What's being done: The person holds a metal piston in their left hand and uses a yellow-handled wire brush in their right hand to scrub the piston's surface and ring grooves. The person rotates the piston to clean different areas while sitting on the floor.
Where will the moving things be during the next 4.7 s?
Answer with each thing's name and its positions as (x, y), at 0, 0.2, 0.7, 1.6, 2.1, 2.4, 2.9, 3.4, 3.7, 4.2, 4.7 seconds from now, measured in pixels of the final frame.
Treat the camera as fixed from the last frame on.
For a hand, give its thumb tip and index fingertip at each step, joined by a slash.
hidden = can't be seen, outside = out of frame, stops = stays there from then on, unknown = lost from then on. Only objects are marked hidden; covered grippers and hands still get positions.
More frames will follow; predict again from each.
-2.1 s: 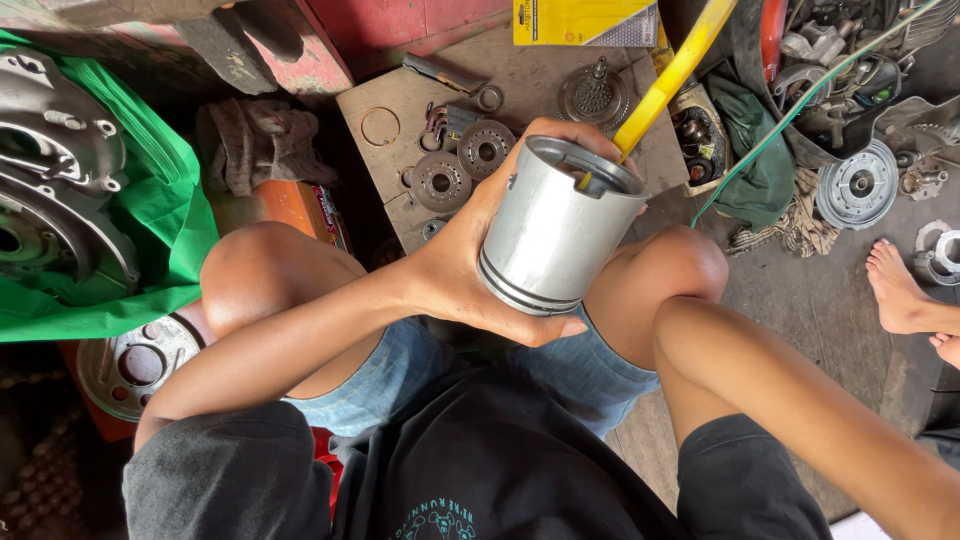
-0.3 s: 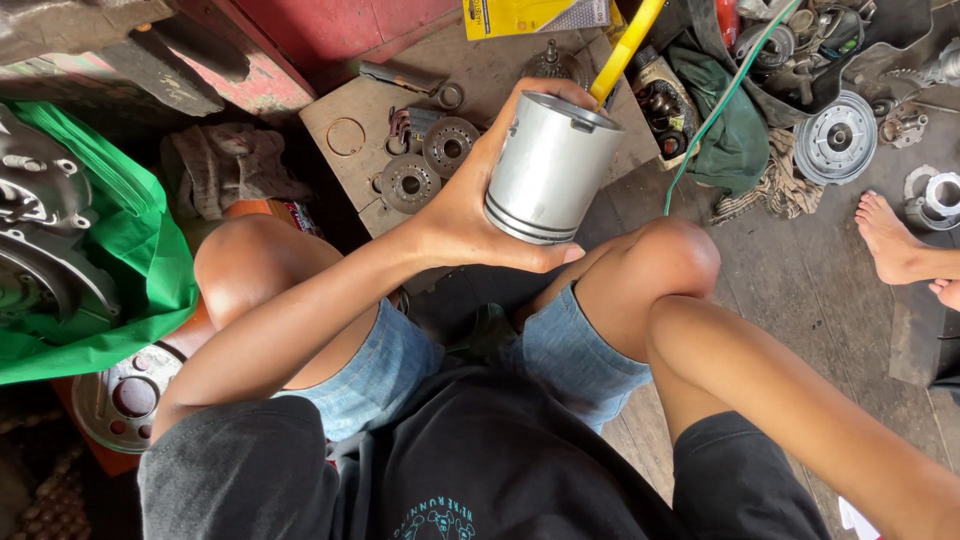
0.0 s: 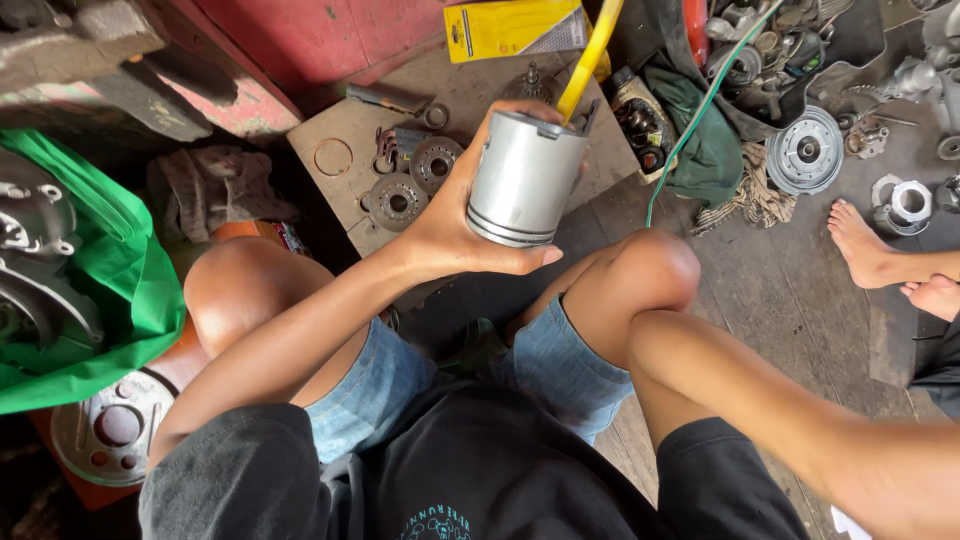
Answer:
silver metal piston: (525, 180) (517, 179) (522, 196) (523, 197) (520, 201) (520, 201) (510, 204) (485, 182) (497, 184) (511, 174) (501, 125)
yellow-handled wire brush: (598, 39) (593, 33) (607, 49) (603, 60) (602, 58) (600, 61) (586, 64) (547, 32) (560, 35) (573, 60) (649, 95)
left hand: (554, 261)/(551, 125) (545, 258)/(545, 127) (547, 276)/(552, 146) (546, 275)/(551, 149) (544, 278)/(548, 153) (543, 279)/(549, 154) (534, 283)/(536, 158) (520, 266)/(512, 127) (534, 254)/(515, 125) (538, 240)/(535, 133) (538, 190)/(522, 84)
right hand: (919, 359)/(925, 368) (860, 322)/(864, 332) unknown

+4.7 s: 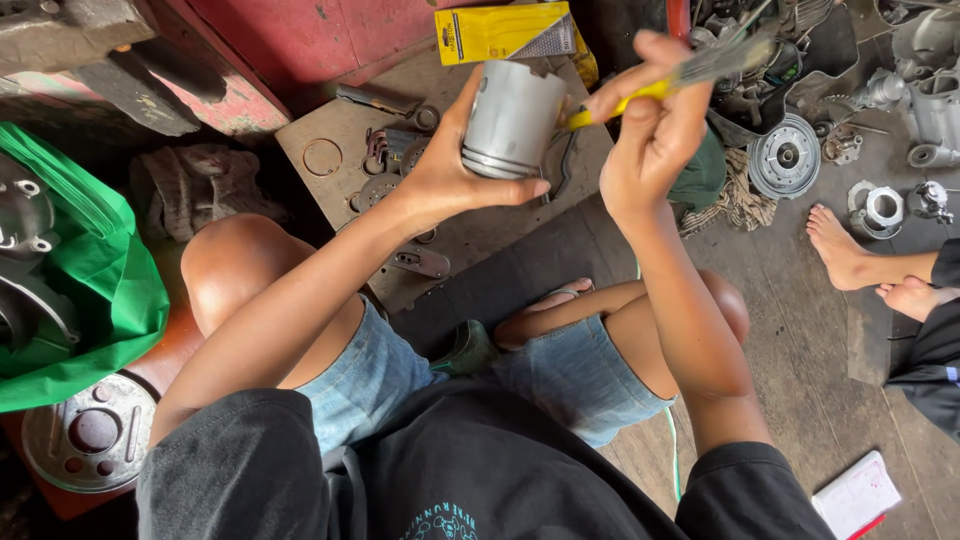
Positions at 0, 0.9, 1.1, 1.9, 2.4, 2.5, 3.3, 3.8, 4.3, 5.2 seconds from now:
silver metal piston: (511, 120) (500, 134) (495, 146) (457, 201) (483, 222) (487, 224) (469, 201) (492, 185) (498, 170) (467, 192)
yellow-handled wire brush: (660, 90) (600, 127) (589, 116) (549, 184) (566, 205) (545, 241) (535, 211) (574, 190) (586, 180) (529, 209)
left hand: (548, 185)/(533, 80) (535, 195)/(515, 95) (533, 213)/(514, 89) (504, 291)/(489, 153) (523, 302)/(512, 171) (529, 301)/(516, 184) (484, 257)/(478, 124) (510, 245)/(503, 112) (514, 232)/(506, 98) (486, 245)/(478, 140)
right hand: (650, 104)/(641, 46) (577, 130)/(586, 139) (580, 110)/(585, 132) (521, 208)/(545, 196) (548, 231)/(553, 226) (505, 275)/(539, 254) (484, 241)/(529, 229) (528, 205)/(566, 204) (541, 188)/(575, 195) (470, 224)/(521, 222)

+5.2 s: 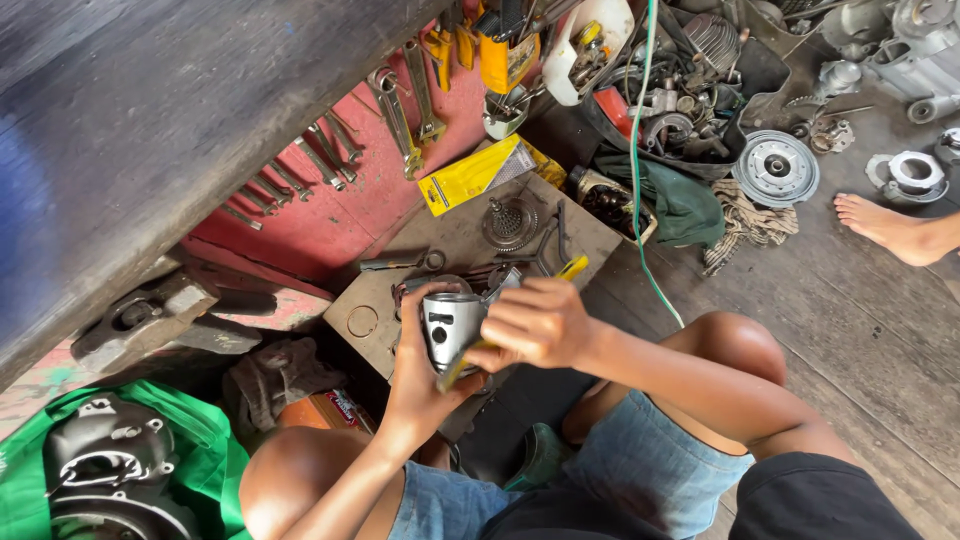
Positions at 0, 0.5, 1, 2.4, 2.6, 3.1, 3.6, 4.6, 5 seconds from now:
silver metal piston: (453, 332) (435, 336) (417, 339) (460, 335) (456, 332) (459, 336) (461, 339) (467, 344) (474, 348)
yellow-handled wire brush: (507, 327) (493, 293) (475, 305) (519, 297) (507, 325) (512, 309) (525, 289) (518, 304) (523, 317)
left hand: (483, 368)/(447, 291) (479, 366)/(426, 291) (465, 372)/(405, 289) (495, 370)/(455, 288) (486, 368)/(453, 287) (486, 376)/(456, 291) (495, 374)/(456, 291) (491, 380)/(463, 300) (501, 387)/(472, 303)
right hand: (461, 357)/(507, 338) (450, 308)/(498, 301) (439, 329)/(483, 317) (480, 312)/(526, 307) (467, 353)/(507, 334) (472, 333)/(512, 325) (487, 296)/(528, 292) (480, 318)/(523, 311) (500, 342)/(527, 324)

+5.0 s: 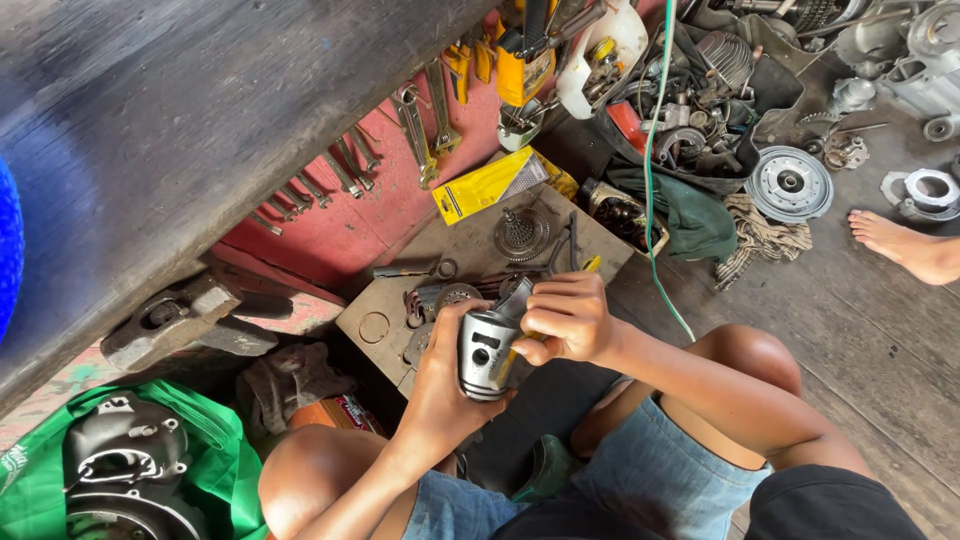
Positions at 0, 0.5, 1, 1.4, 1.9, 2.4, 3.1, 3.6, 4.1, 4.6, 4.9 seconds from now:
silver metal piston: (487, 354) (462, 345) (423, 348) (403, 336) (434, 324) (477, 319) (470, 293) (485, 326) (500, 366) (461, 382) (438, 394)
yellow-handled wire brush: (537, 324) (503, 296) (461, 298) (440, 300) (469, 306) (516, 303) (518, 267) (532, 291) (531, 334) (512, 377) (501, 342)
left hand: (513, 393)/(486, 309) (508, 379)/(452, 288) (474, 376)/(403, 289) (460, 360)/(381, 284) (471, 352)/(416, 276) (498, 358)/(467, 274) (527, 332)/(444, 231) (531, 375)/(475, 293) (542, 417)/(499, 330) (506, 425)/(453, 342) (488, 431)/(427, 352)
right hand: (514, 348)/(540, 331) (468, 317)/(505, 303) (419, 320)/(466, 297) (402, 316)/(456, 304) (453, 297)/(487, 316) (508, 290)/(532, 338) (530, 277)/(516, 256) (541, 298)/(523, 290) (529, 346)/(517, 350) (520, 390)/(507, 389) (511, 354)/(506, 356)

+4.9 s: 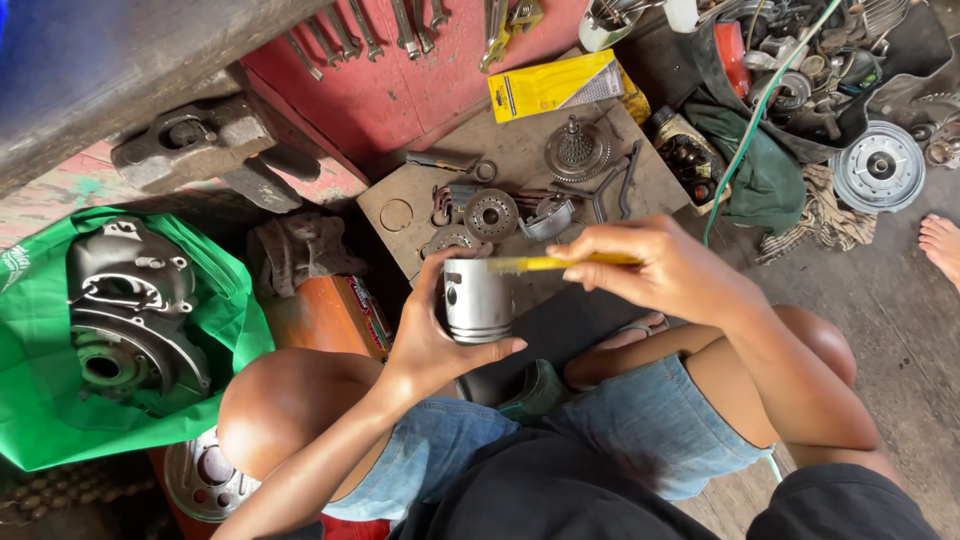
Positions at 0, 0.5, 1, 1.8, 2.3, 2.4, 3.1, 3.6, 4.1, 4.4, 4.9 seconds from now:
silver metal piston: (477, 300) (482, 298) (472, 283) (516, 257) (525, 254) (514, 257) (512, 271) (512, 256) (512, 251) (502, 252) (503, 259)
yellow-handled wire brush: (564, 262) (543, 254) (554, 245) (596, 225) (602, 230) (590, 250) (562, 251) (561, 271) (559, 249) (552, 269) (563, 247)
left hand: (522, 350)/(473, 254) (524, 350)/(470, 247) (517, 329)/(466, 238) (568, 322)/(535, 223) (565, 321)/(534, 229) (553, 320)/(520, 226) (573, 332)/(522, 225) (557, 307)/(500, 233) (554, 308)/(514, 231) (544, 308)/(502, 227) (546, 309)/(505, 223)
right hand: (572, 278)/(565, 278) (545, 260)/(534, 259) (560, 254)/(549, 252) (579, 233)/(588, 219) (588, 234)/(588, 227) (577, 255)/(571, 243) (567, 246)/(555, 244) (578, 269)/(546, 238) (577, 248)/(553, 233) (570, 263)/(541, 244) (576, 248)/(560, 238)

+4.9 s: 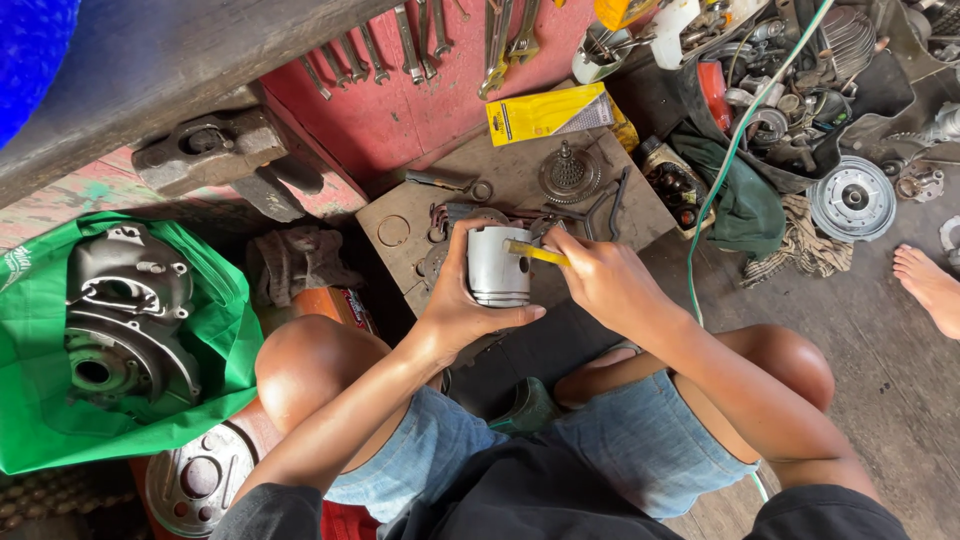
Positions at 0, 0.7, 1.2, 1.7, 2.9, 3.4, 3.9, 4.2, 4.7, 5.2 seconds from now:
yellow-handled wire brush: (555, 258) (538, 294) (558, 248) (541, 279) stops
right hand: (567, 259)/(552, 249) (554, 287)/(532, 274) (571, 250)/(559, 244) (556, 277)/(538, 268) (555, 279)/(537, 265) (554, 278)/(537, 266) (551, 277)/(540, 269) stops

